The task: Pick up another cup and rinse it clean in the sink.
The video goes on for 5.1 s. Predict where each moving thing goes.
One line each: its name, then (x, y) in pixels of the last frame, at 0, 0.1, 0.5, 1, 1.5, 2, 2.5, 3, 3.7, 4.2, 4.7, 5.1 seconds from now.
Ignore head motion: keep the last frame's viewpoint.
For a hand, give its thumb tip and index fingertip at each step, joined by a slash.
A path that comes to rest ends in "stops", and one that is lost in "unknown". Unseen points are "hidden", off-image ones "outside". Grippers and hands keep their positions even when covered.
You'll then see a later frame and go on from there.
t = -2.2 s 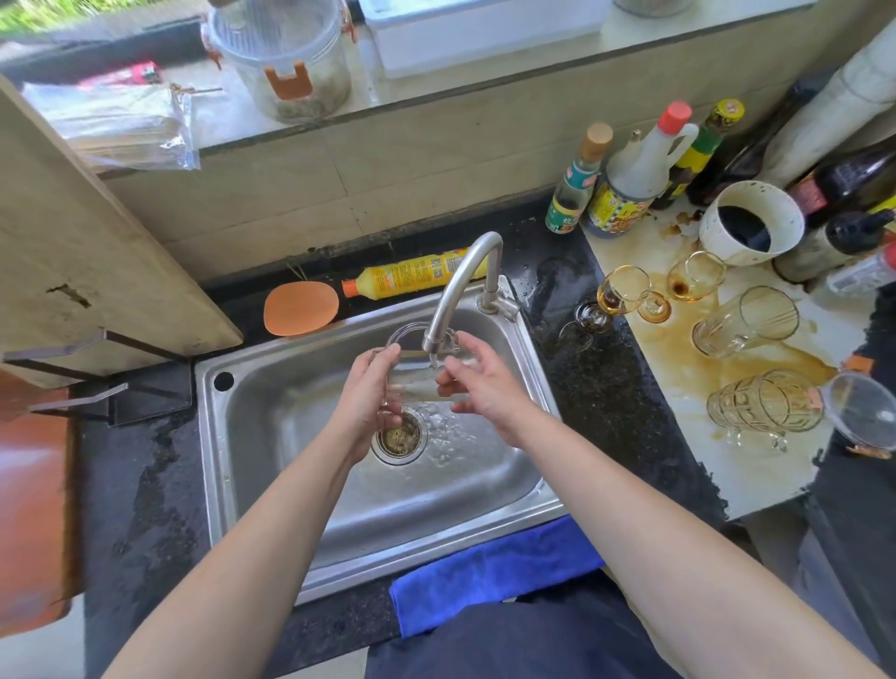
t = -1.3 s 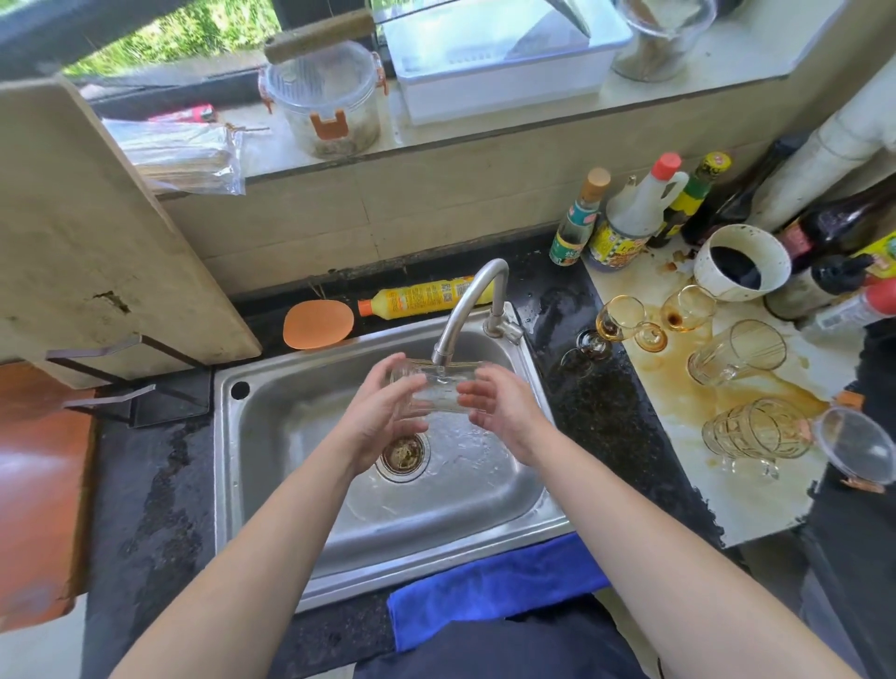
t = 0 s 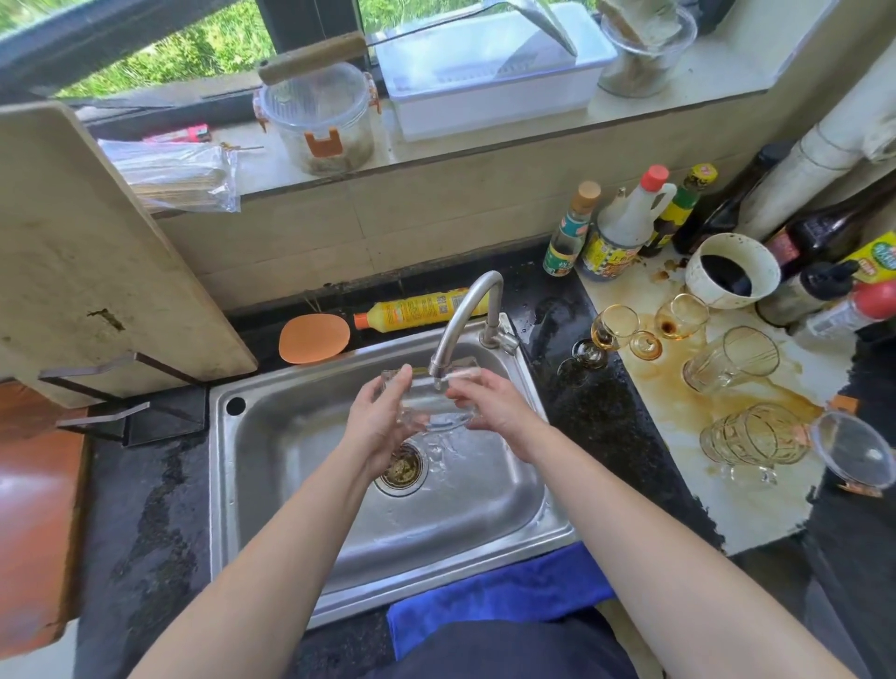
small clear glass mug: (428, 399) (427, 399) (426, 406) (433, 401) (432, 402) (414, 402) (421, 404) (427, 413) (415, 430) (421, 429) (430, 412) (444, 404)
left hand: (414, 368)/(398, 378) (409, 358)/(396, 377) (413, 380)/(400, 382) (403, 368)/(391, 375) (396, 371)/(397, 380) (382, 396)/(406, 398) (385, 385)/(411, 408) (383, 393)/(422, 415) (397, 407)/(418, 419) (398, 405)/(397, 412) (442, 405)/(395, 379) (473, 413)/(432, 369)
right hand: (451, 376)/(448, 382) (449, 383)/(448, 387) (454, 386)/(450, 390) (456, 366)/(445, 383) (462, 358)/(450, 382) (428, 414)/(443, 373) (412, 420)/(432, 356) (406, 416)/(431, 370) (405, 415)/(436, 378) (424, 394)/(439, 392) (460, 411)/(470, 400) (473, 431)/(481, 407)

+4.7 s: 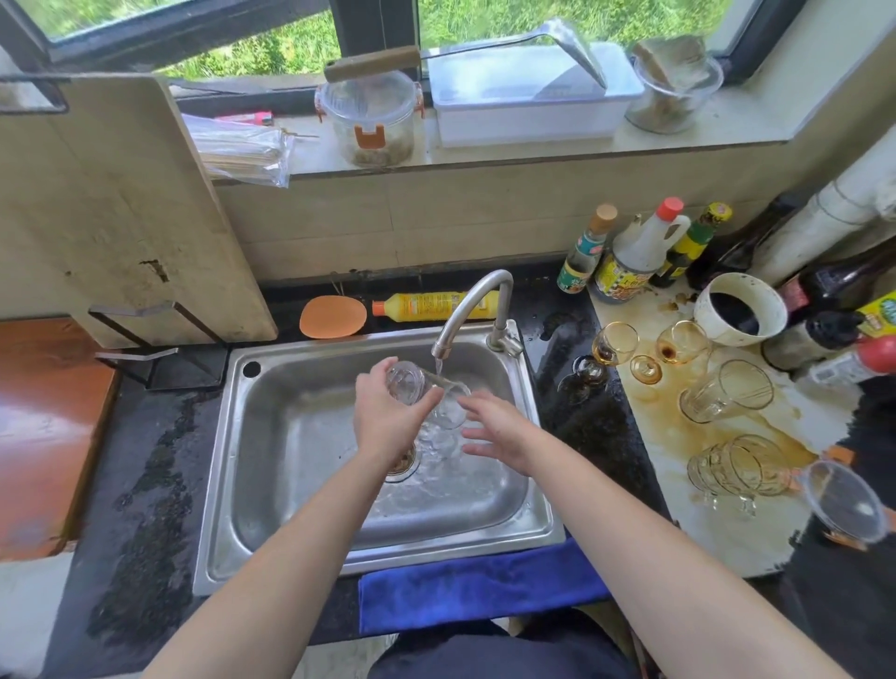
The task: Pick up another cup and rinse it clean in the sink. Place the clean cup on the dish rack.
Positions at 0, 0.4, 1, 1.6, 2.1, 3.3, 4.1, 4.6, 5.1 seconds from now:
small clear glass mug: (427, 395) (443, 387) (324, 418) (567, 638) hidden hidden hidden hidden hidden
left hand: (439, 387)/(399, 359) (466, 399)/(435, 354) (359, 429)/(325, 377) (583, 616)/(574, 530) unknown
right hand: (455, 397)/(467, 392) (465, 418)/(476, 401) (451, 448)/(481, 397) outside/(724, 678) unknown

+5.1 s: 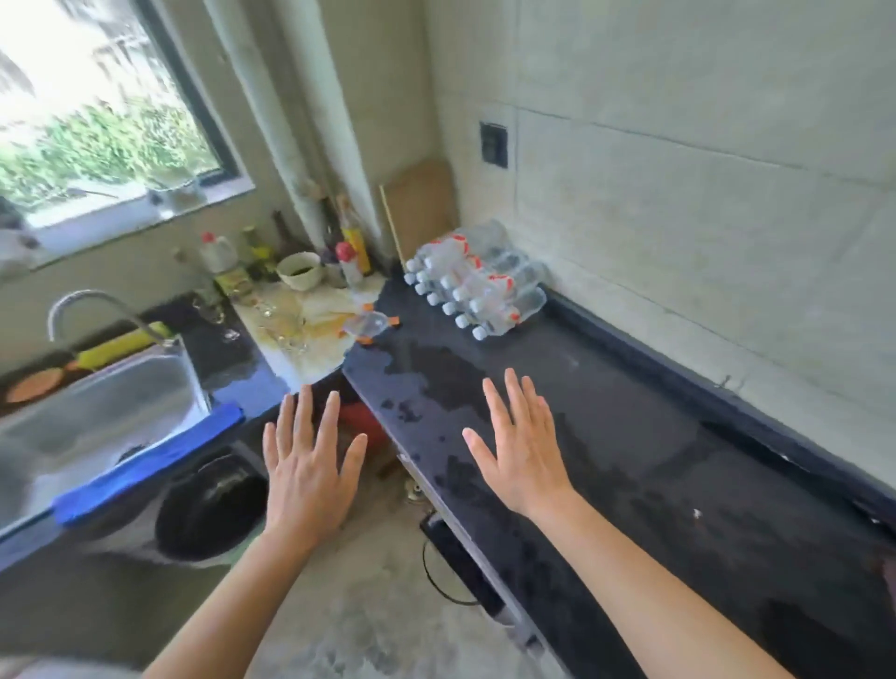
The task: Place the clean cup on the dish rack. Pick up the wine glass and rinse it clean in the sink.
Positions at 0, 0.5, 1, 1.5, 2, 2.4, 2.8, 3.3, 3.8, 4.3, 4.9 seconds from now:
stemmed wine glass: (213, 311) (213, 311) (213, 311) (209, 307) (116, 350) (86, 357) (81, 362) (71, 364) (76, 373) stops
left hand: (360, 440)/(332, 402) (124, 425)/(113, 406) (125, 382)/(115, 370) (84, 337)/(64, 324) (45, 356)/(63, 332) (20, 383)/(30, 371) (39, 398)/(39, 381) (52, 391)/(55, 378) (53, 393)/(59, 398) (53, 390)/(49, 391) (47, 389)/(54, 392)
right hand: (470, 428)/(491, 380) (221, 408)/(235, 364) (197, 362)/(203, 330) (199, 316)/(216, 292) (98, 360)/(117, 341) (70, 366)/(90, 347) (62, 370)/(85, 353) (48, 356)/(91, 353) (53, 374)/(83, 360) (53, 364)/(86, 354) (59, 372)/(81, 358)

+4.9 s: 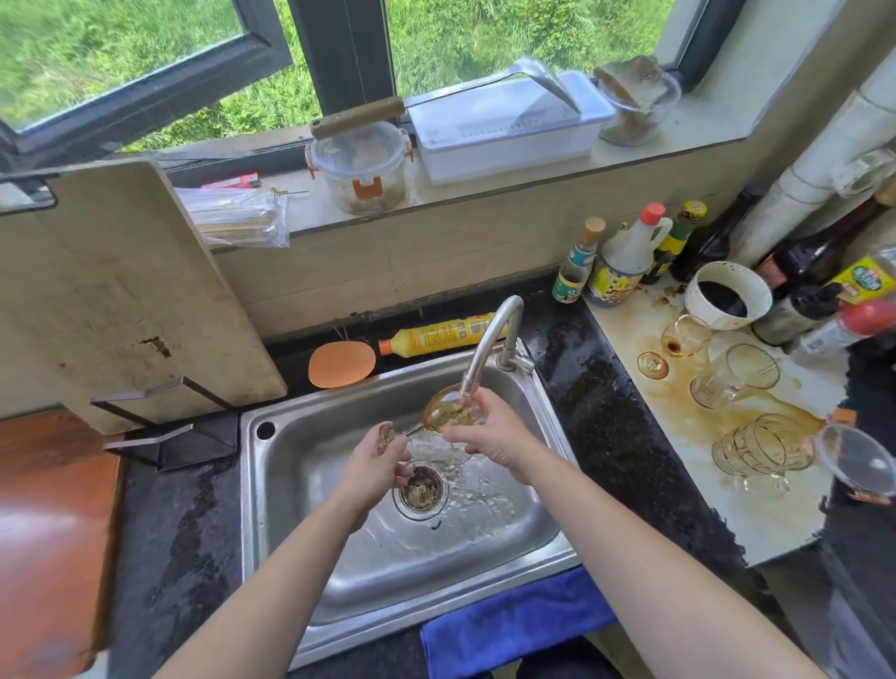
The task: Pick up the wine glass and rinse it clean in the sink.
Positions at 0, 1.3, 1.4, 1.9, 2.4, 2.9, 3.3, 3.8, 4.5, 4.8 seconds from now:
stemmed wine glass: (441, 416) (439, 417) (438, 418) (441, 417) (441, 414) (442, 418) (439, 418) (439, 418) (450, 417) (461, 419)
left hand: (401, 437)/(393, 425) (403, 435)/(397, 426) (402, 435)/(392, 420) (402, 427)/(390, 415) (401, 431)/(395, 418) (407, 436)/(400, 423) (406, 438)/(394, 416) (406, 435)/(393, 417) (421, 422)/(406, 403) (425, 426)/(412, 396)
right hand: (441, 434)/(452, 398) (429, 416)/(450, 397) (428, 423)/(452, 397) (434, 421)/(454, 395) (438, 421)/(457, 392) (437, 419)/(464, 391) (438, 414)/(453, 393) (441, 416)/(460, 394) (460, 411)/(475, 382) (469, 385)/(478, 406)

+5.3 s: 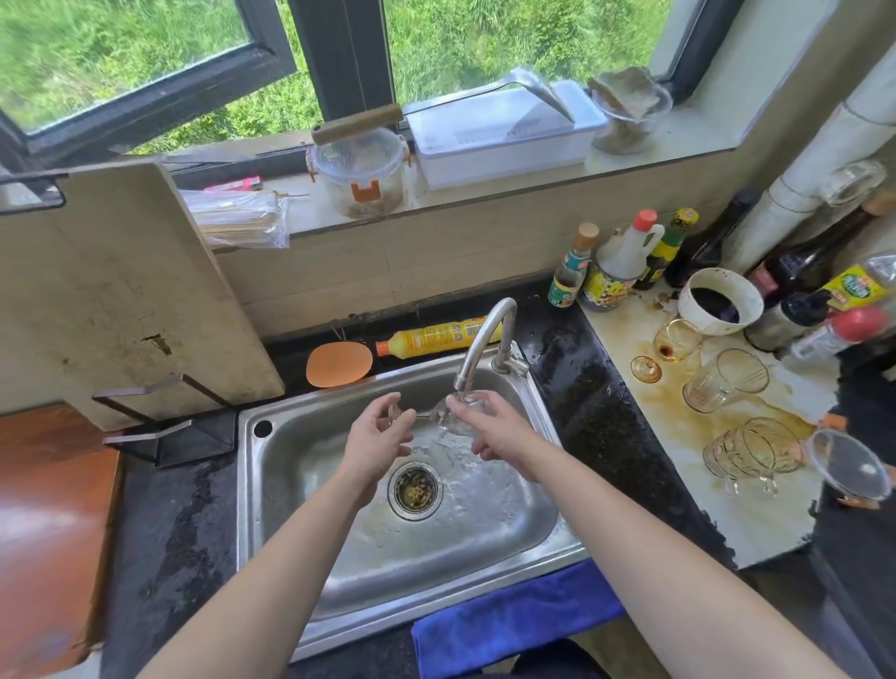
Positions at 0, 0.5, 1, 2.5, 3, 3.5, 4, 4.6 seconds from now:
stemmed wine glass: (448, 414) (450, 412) (460, 409) (471, 416) (467, 417) (467, 413) (441, 406) (442, 417)
left hand: (412, 411)/(401, 392) (420, 412)/(411, 391) (433, 413)/(420, 383) (471, 400)/(471, 395) (480, 402)/(466, 384) (436, 403)/(432, 370) (398, 404)/(404, 420) (413, 453)/(411, 448)
right hand: (448, 398)/(460, 400) (452, 401)/(468, 399) (476, 381)/(477, 402) (466, 450)/(482, 405) (473, 455)/(486, 412) (468, 440)/(493, 398) (436, 413)/(459, 383) (427, 436)/(442, 394)

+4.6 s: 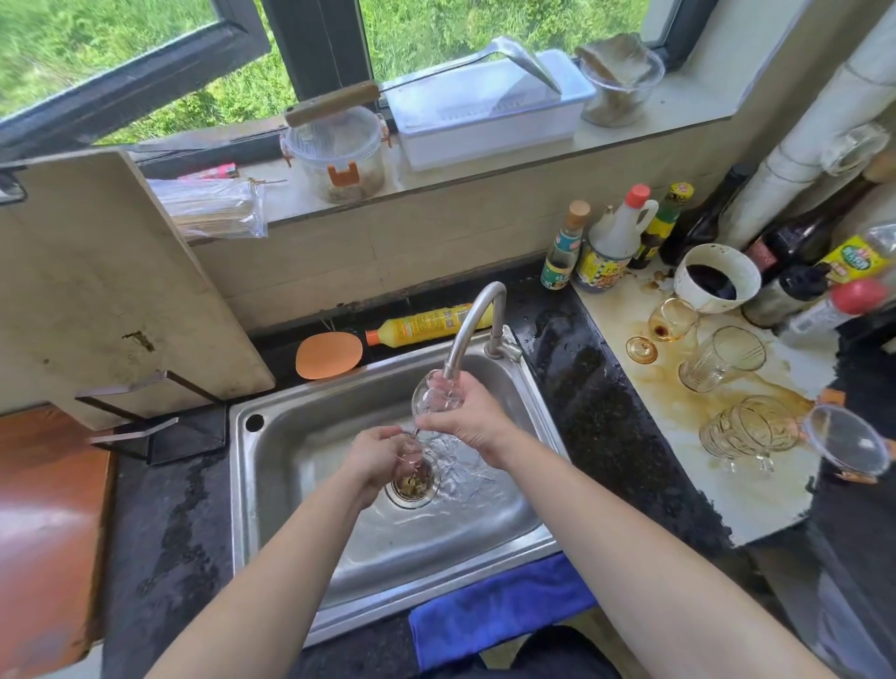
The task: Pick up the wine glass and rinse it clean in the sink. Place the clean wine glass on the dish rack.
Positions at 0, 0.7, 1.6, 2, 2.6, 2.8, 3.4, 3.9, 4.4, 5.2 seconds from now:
stemmed wine glass: (433, 406) (427, 405) (427, 406) (425, 408) (423, 409) (418, 414) (399, 427) (373, 448) (736, 678) hidden
left hand: (405, 442)/(404, 438) (391, 420)/(397, 422) (390, 417)/(386, 402) (394, 420)/(379, 392) (385, 410)/(373, 392) (389, 401)/(383, 400) (395, 422)/(383, 406) (390, 451)/(382, 430) (733, 676)/(761, 675) unknown
right hand: (416, 426)/(431, 382) (413, 417)/(439, 382) (418, 421)/(433, 381) (418, 415)/(436, 383) (419, 429)/(430, 382) (425, 395)/(429, 415) (420, 413)/(425, 414) (450, 484)/(497, 427) outside unknown

